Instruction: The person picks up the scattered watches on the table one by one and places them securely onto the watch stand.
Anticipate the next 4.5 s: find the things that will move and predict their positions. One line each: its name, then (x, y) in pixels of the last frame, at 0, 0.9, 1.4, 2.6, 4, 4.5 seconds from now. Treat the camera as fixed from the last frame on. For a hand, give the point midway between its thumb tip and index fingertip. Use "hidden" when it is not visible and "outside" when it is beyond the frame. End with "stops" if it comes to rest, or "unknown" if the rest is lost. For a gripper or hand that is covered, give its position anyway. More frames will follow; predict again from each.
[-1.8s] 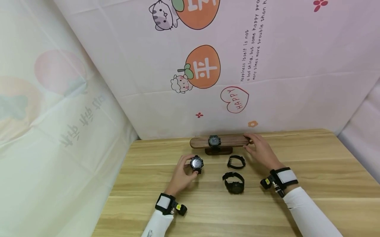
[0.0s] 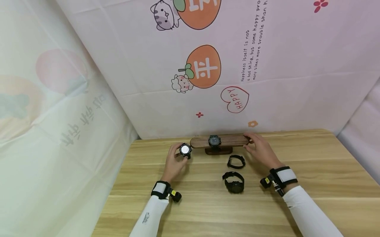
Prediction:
black digital watch with a shiny round face: (185, 150) (187, 143) (189, 141) (195, 142) (202, 142) (202, 142)
left hand: (189, 150) (189, 143) (193, 142) (199, 142) (205, 142) (205, 142)

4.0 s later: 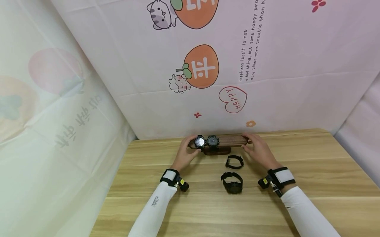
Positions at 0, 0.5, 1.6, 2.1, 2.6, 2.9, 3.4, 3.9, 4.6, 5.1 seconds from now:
left hand: (203, 143) (203, 143) (203, 143) (198, 146) (201, 154) (206, 161) (211, 170) (217, 176) (227, 183) (232, 186)

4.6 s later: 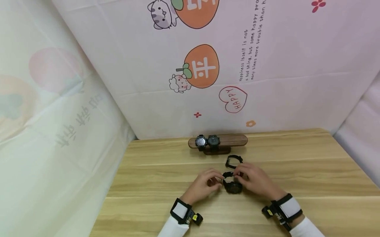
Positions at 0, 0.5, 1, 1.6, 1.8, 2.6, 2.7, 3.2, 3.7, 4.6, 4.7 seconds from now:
black digital watch with a dark round face: (233, 184) (233, 185) (229, 181) (227, 179) (227, 178) (226, 172) stops
left hand: (227, 182) (232, 186) (229, 181) (227, 175) (226, 174) (230, 174) (230, 173) (228, 173) (227, 171) (216, 162) (212, 158)
right hand: (238, 177) (238, 178) (238, 178) (235, 176) (235, 177) (234, 173) (234, 173) (231, 172) (229, 171) stops

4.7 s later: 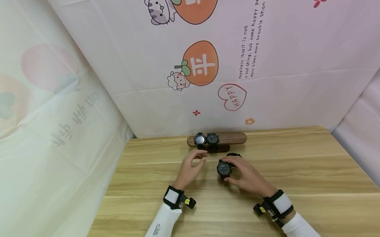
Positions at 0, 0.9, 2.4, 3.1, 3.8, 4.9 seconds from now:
black digital watch with a dark round face: (224, 169) (225, 170) (229, 161) (235, 155) (241, 151) (251, 144)
left hand: (211, 156) (195, 142) stops
right hand: (226, 170) (227, 170) (231, 161) (238, 154) (245, 151) (254, 145)

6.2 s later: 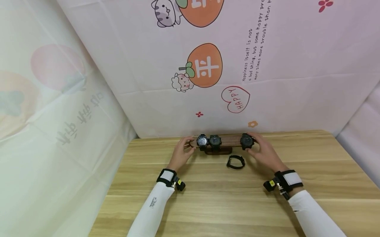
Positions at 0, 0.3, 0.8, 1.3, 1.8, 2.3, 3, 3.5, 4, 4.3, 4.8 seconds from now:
black digital watch with a dark round face: (247, 142) (246, 141) (244, 140) (242, 140) (239, 140) (236, 140) (234, 140) (232, 140) (230, 140) stops
right hand: (252, 142) (250, 141) (248, 140) (246, 140) (243, 140) (241, 140) (238, 140) (236, 140) (234, 141) stops

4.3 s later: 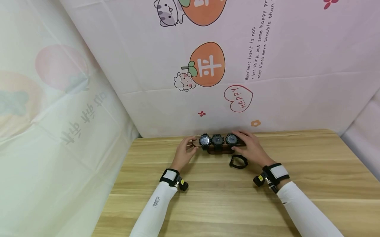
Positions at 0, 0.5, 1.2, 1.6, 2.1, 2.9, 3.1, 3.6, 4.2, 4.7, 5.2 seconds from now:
left hand: (201, 143) (201, 143) (201, 143) (201, 143) (200, 144) (196, 144) (196, 145) (201, 153) (209, 161) (216, 165) (218, 166)

